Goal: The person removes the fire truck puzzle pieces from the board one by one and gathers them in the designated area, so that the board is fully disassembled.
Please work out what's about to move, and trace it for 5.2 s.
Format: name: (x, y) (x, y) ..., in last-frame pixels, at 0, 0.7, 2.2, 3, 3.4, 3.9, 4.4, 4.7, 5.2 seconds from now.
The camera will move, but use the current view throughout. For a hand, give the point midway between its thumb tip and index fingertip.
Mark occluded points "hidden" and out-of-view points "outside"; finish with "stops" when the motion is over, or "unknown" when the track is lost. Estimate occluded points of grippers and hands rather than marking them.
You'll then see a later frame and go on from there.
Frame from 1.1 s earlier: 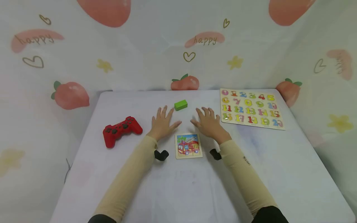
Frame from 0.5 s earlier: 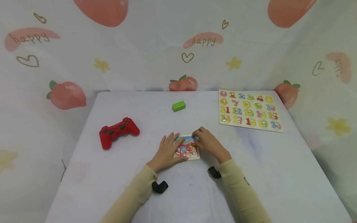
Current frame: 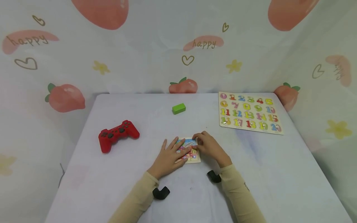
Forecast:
blue sky corner puzzle piece with red tab: (193, 142) (193, 142) (231, 138) stops
left hand: (187, 155) (189, 156) (189, 155) (185, 153) (183, 152) (180, 153) (185, 160) (187, 164) (186, 160)
right hand: (191, 144) (192, 143) (232, 136) (231, 136) (232, 133) (204, 142) (190, 151) stops

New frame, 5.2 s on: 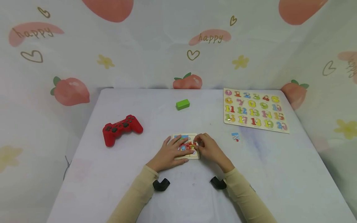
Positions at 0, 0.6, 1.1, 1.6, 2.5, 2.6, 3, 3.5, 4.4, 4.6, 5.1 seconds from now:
red and yellow truck cab puzzle piece: (192, 146) (192, 146) (199, 147) (233, 149) (239, 148) stops
right hand: (193, 145) (193, 143) (201, 143) (235, 147) (241, 145) (241, 145) (240, 144) (211, 149) (193, 153) stops

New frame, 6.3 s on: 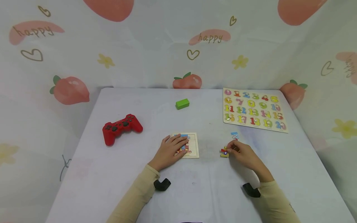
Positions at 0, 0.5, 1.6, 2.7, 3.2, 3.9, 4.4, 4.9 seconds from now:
corner puzzle piece with truck front wheel: (224, 153) (239, 156) hidden (240, 157) stops
blue and green sky edge puzzle piece: (185, 136) (185, 136) (185, 136) (185, 136) (185, 138) (188, 138) (218, 135) (222, 135)
right hand: (227, 151) (241, 154) (220, 150) (187, 141) (186, 138) (192, 137) (222, 135) (226, 134)

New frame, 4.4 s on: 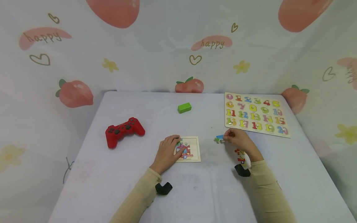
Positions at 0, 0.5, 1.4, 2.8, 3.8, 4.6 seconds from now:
red and blue truck center puzzle piece: (187, 149) (187, 149) (187, 149) (186, 150) (213, 149) (229, 151)
right hand: (223, 138) (228, 138) (225, 133) (186, 149) (215, 146) (230, 149)

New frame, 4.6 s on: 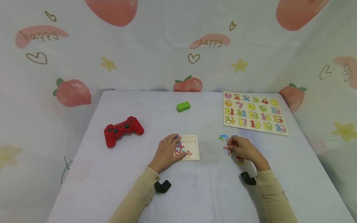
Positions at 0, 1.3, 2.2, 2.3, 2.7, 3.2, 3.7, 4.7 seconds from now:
edge puzzle piece with truck rear wheel: (188, 154) (188, 154) (188, 154) (185, 155) (185, 154) (204, 153) (227, 159) (229, 160)
right hand: (228, 148) (211, 150) (187, 155) (187, 155) (188, 152) (207, 150) (230, 156) (232, 156)

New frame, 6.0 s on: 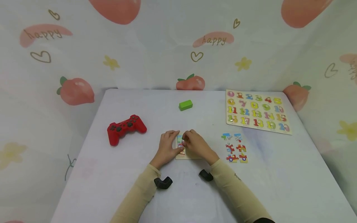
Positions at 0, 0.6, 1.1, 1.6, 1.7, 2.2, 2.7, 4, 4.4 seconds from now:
green tree corner puzzle piece: (180, 139) (180, 139) (185, 137) (212, 137) stops
left hand: (180, 140) (179, 140) (180, 141) (180, 147) stops
right hand: (182, 142) (180, 136) (187, 134) (213, 134) (214, 134) (216, 135) (214, 139) (182, 145) (182, 143)

